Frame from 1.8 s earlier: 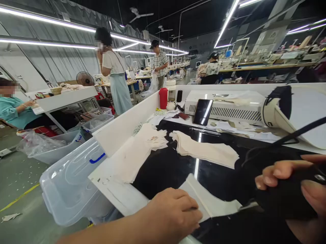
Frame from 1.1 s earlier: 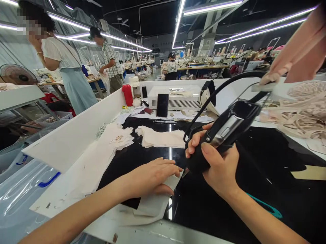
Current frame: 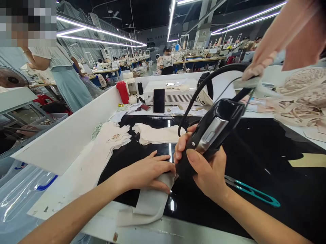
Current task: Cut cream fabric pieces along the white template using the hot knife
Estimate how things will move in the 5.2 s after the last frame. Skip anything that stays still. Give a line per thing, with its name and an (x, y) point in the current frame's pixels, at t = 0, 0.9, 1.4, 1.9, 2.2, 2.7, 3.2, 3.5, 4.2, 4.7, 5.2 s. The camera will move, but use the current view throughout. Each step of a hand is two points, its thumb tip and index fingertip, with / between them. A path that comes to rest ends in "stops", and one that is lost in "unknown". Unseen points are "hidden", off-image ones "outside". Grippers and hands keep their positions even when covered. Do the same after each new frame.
black handheld hot knife: (210, 136) (210, 143) (212, 141) (219, 141) (219, 144) (223, 163) (217, 157) (197, 124) (193, 123) (200, 126) (206, 127)
cream fabric piece: (153, 199) (152, 200) (153, 199) (163, 188) (159, 193) (158, 196) (160, 196) (159, 197) stops
left hand: (169, 193)/(176, 179) (170, 195)/(181, 178) (170, 198)/(178, 178) (156, 193)/(162, 194) (156, 182)/(165, 182) (158, 173)/(166, 172) (161, 175)/(167, 173) (161, 176)/(168, 174) (159, 176)/(167, 175) (158, 176)/(166, 175) (157, 174)/(165, 174)
right hand: (182, 145)/(189, 134) (181, 154)/(185, 138) (183, 151)/(187, 137) (187, 155)/(192, 137) (189, 157)/(193, 141) (201, 168)/(203, 148) (202, 158)/(204, 139) (175, 131)/(185, 122) (169, 132)/(179, 124) (174, 136)/(184, 126) (177, 137)/(187, 127)

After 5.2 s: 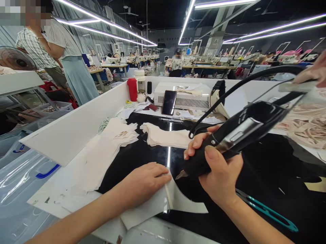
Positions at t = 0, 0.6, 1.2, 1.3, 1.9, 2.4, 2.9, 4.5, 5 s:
black handheld hot knife: (235, 137) (236, 141) (239, 142) (242, 145) (275, 157) (307, 181) (293, 169) (254, 145) hidden
cream fabric piece: (161, 201) (166, 201) (168, 199) (168, 199) (168, 199) (156, 186) (156, 187) (158, 182) (180, 184)
left hand: (163, 177)/(171, 178) (168, 187)/(175, 189) (169, 193)/(176, 193) (169, 194)/(176, 194) (167, 192)/(177, 192) (180, 206)/(186, 205) (178, 208)/(187, 203) (183, 204)/(185, 199) (179, 180)/(175, 184)
right hand: (200, 143)/(207, 133) (202, 146)/(209, 136) (203, 150)/(210, 138) (206, 152)/(212, 139) (230, 163)/(233, 146) (249, 181)/(250, 161) (243, 174)/(243, 155) (214, 152)/(225, 139) unknown

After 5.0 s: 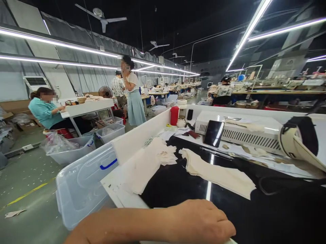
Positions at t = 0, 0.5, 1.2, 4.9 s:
cream fabric piece: (229, 241) (206, 200) (214, 171) (215, 173)
left hand: (228, 234)/(220, 237) (211, 164)/(218, 161) (198, 155)/(195, 153) (193, 197)/(174, 202)

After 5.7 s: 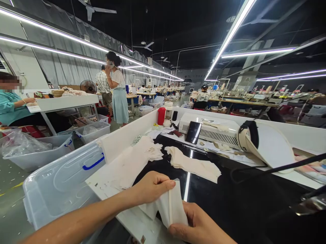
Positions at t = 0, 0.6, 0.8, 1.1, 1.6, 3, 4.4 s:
black handheld hot knife: (310, 207) (310, 207) (310, 207) (310, 207) (310, 207) hidden (279, 204)
cream fabric piece: (168, 205) (186, 205) (186, 205) (180, 203) (175, 204) (170, 195) (169, 195)
left hand: (179, 182)/(158, 190) (197, 242)/(183, 208) (192, 240)/(178, 214) (185, 229)/(178, 213) (169, 212)/(164, 205) (184, 222)/(185, 233) (192, 232)/(192, 239)
right hand: (167, 232)/(164, 227) (194, 194)/(187, 197) (207, 191)/(195, 190) (210, 199)/(188, 189) (206, 206)/(186, 197) unknown

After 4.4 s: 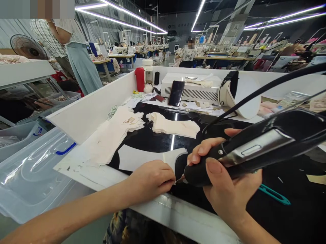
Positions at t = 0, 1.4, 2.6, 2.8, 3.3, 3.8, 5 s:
black handheld hot knife: (252, 148) (254, 157) (248, 158) (249, 158) (252, 154) (252, 149) (253, 150)
left hand: (172, 181)/(172, 185) (175, 177)/(175, 180) (172, 191)/(176, 184) stops
right hand: (205, 153)/(228, 132) (205, 159)/(229, 138) (205, 158)/(227, 139) (205, 158)/(227, 139) (202, 156)/(228, 138) (205, 152)/(229, 134) (200, 151)/(223, 135)

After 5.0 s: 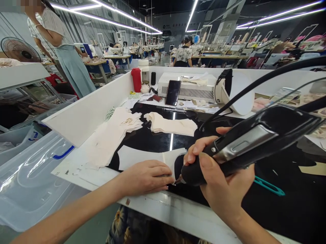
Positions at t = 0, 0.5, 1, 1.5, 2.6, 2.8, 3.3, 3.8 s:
black handheld hot knife: (247, 144) (249, 147) (266, 144) (250, 121) (244, 120) stops
cream fabric piece: (151, 158) (152, 158) (154, 165) (147, 168) (144, 169) stops
left hand: (171, 188)/(175, 181) (168, 186)/(173, 178) (167, 196)/(169, 190) (180, 172)/(182, 171) (181, 169)/(184, 163) stops
right hand: (197, 148)/(219, 132) (201, 154)/(221, 135) (212, 148)/(233, 130) (211, 122)/(231, 120) (207, 121)/(227, 119) stops

